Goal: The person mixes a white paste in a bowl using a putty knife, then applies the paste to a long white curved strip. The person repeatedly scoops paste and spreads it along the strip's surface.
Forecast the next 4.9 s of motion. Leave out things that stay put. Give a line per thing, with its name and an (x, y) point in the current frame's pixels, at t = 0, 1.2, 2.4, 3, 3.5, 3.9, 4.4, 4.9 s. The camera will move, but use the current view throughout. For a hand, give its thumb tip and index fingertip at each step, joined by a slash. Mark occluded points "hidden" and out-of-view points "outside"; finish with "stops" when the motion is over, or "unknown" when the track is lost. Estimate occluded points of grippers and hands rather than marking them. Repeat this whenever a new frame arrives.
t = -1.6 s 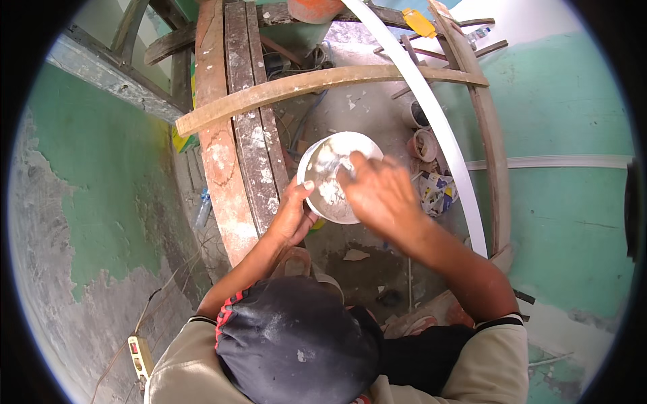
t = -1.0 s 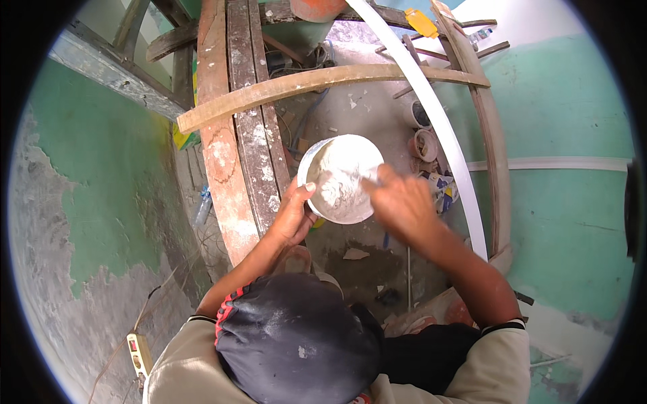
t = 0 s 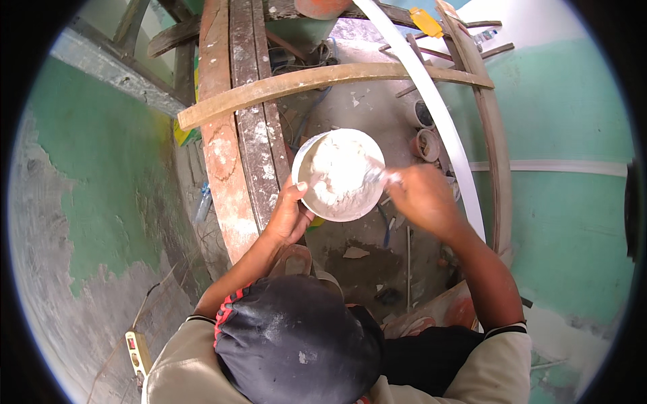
metal putty knife: (376, 176) (359, 184) (350, 191) (356, 184) (355, 151) (373, 149) (364, 173) (375, 196)
right hand: (387, 184)/(384, 174) (374, 195)/(369, 190) (379, 189)/(376, 187) (371, 188)/(371, 182) (381, 170)/(376, 162) (401, 158)/(391, 154) (382, 194)/(372, 180) (390, 202)/(393, 206)

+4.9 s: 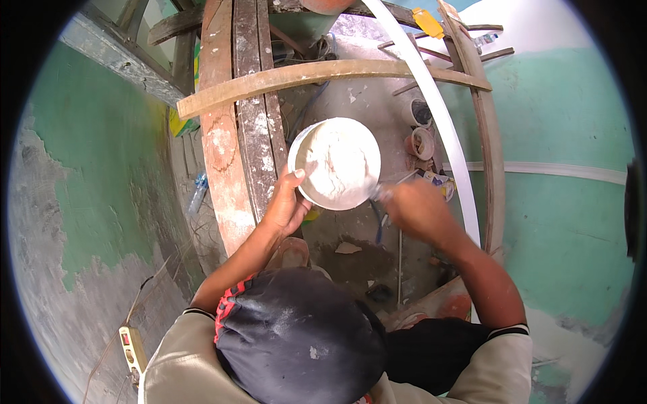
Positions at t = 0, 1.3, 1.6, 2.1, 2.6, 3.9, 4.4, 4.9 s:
metal putty knife: (375, 193) (371, 158) (351, 178) (359, 151) (383, 166) (372, 197) (371, 176) (375, 160)
right hand: (389, 199)/(392, 203) (385, 174)/(379, 172) (379, 179)/(376, 182) (379, 187)/(378, 173) (398, 180)/(389, 170) (380, 200)/(386, 204) (387, 180)/(378, 172) (389, 167)/(382, 160)

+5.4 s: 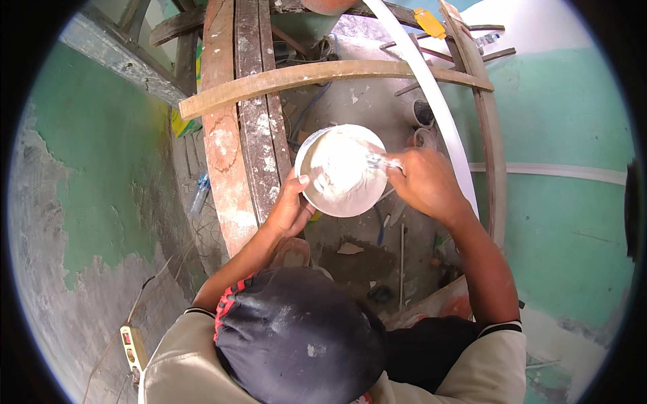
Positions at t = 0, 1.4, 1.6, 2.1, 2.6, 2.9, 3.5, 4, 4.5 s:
white bowl of paste: (342, 171) (323, 149) (314, 137) (310, 131) (326, 146) (331, 154) (341, 171) (341, 165) (343, 163)
metal putty knife: (375, 162) (360, 165) (358, 173) (363, 185) (378, 157) (368, 175) (383, 191) (363, 177) (358, 180)
left hand: (304, 179)/(316, 160) (284, 159)/(301, 151) (269, 146)/(296, 137) (262, 146)/(291, 132) (282, 159)/(302, 146) (292, 165)/(307, 151) (309, 171)/(317, 159) (306, 166)/(317, 155) (310, 163)/(321, 155)
right hand: (389, 169)/(383, 161) (375, 180)/(369, 174) (392, 197)/(374, 179) (378, 199)/(369, 195) (403, 169)/(397, 158) (379, 183)/(381, 173) (388, 193)/(389, 189) (383, 184)/(384, 182) (372, 193)/(373, 192)

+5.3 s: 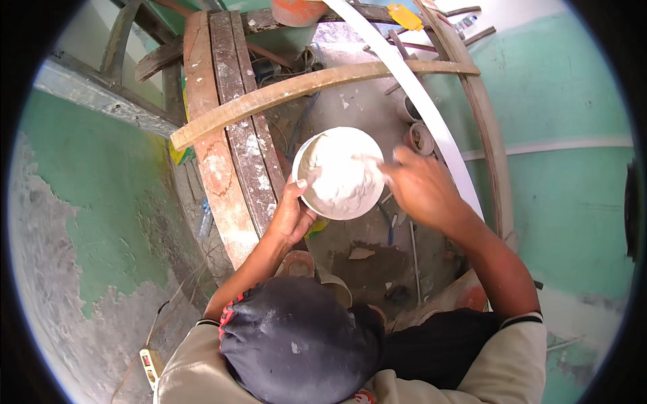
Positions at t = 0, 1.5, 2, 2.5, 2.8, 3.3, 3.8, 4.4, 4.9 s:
white bowl of paste: (339, 173) (335, 173) (338, 176) (341, 178) (341, 187) (344, 188) (343, 186) (336, 178) (335, 176)
metal putty knife: (374, 165) (350, 198) (348, 199) (375, 171) (366, 176) (363, 190) (373, 180) (357, 185) (383, 166)
right hand: (396, 181)/(386, 169) (375, 202)/(365, 189) (354, 206)/(360, 207) (380, 185)/(385, 185) (387, 189)/(380, 178) (378, 205)/(373, 200) (386, 200)/(379, 192) (363, 197)/(360, 190) (384, 179)/(390, 179)

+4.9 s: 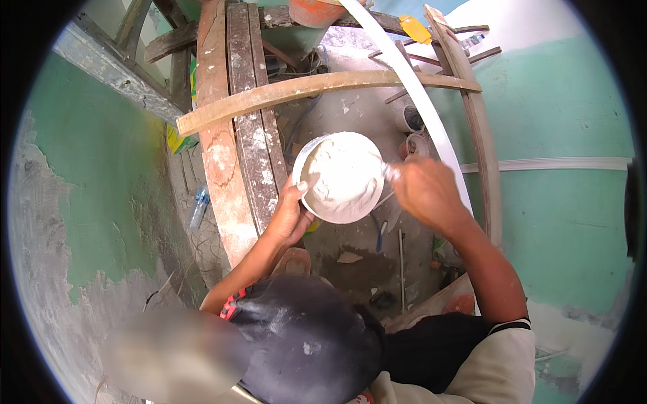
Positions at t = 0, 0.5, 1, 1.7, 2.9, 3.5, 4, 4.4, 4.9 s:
white bowl of paste: (339, 178) (341, 181) (337, 179) (338, 178) (335, 177) (339, 178) (340, 167) (364, 160) (354, 159)
metal putty knife: (387, 172) (350, 190) (359, 153) (366, 180) (366, 175) (366, 163) (357, 182) (387, 165) (387, 190)
left hand: (305, 183)/(312, 165) (314, 183)/(319, 165) (308, 184)/(313, 164) (310, 185)/(315, 165) (305, 181)/(312, 165) (307, 180)/(314, 163) (309, 165)/(315, 153) (333, 147)/(342, 151) (317, 135)/(329, 140)
right hand: (387, 183)/(392, 184) (367, 208)/(364, 200) (381, 173)/(371, 160) (381, 200)/(374, 188) (381, 195)/(378, 185) (392, 185)/(379, 171) (373, 199)/(366, 182) (398, 181)/(393, 173) (414, 186)/(397, 189)

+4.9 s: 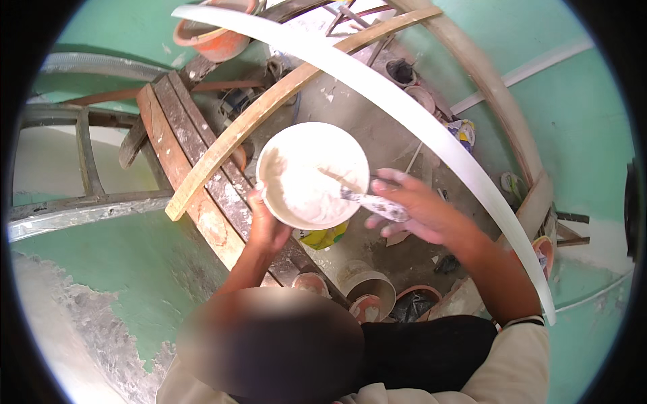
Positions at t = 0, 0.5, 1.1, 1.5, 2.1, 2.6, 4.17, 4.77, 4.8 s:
white bowl of paste: (312, 176) (253, 209) (338, 155) (255, 110) (188, 142) (193, 146) (195, 122) (197, 126) (197, 127)
metal putty knife: (355, 197) (331, 240) (342, 158) (342, 158) (342, 158) (249, 201) (257, 155) (274, 157) (274, 158)
left hand: (257, 181)/(286, 166) (203, 226)/(231, 199) (266, 166)/(277, 146) (205, 118)/(225, 118) (149, 131)/(172, 150) (165, 145)/(173, 150) (170, 114)/(179, 118) (167, 119)/(177, 130) (168, 120)/(177, 131)
right hand: (378, 183)/(372, 186) (349, 226)/(325, 217) (413, 178)/(386, 173) (300, 106)/(294, 112) (210, 140)/(216, 139) (202, 132)/(216, 128) (196, 114)/(201, 111) (213, 117)/(218, 116) (214, 117)/(218, 116)

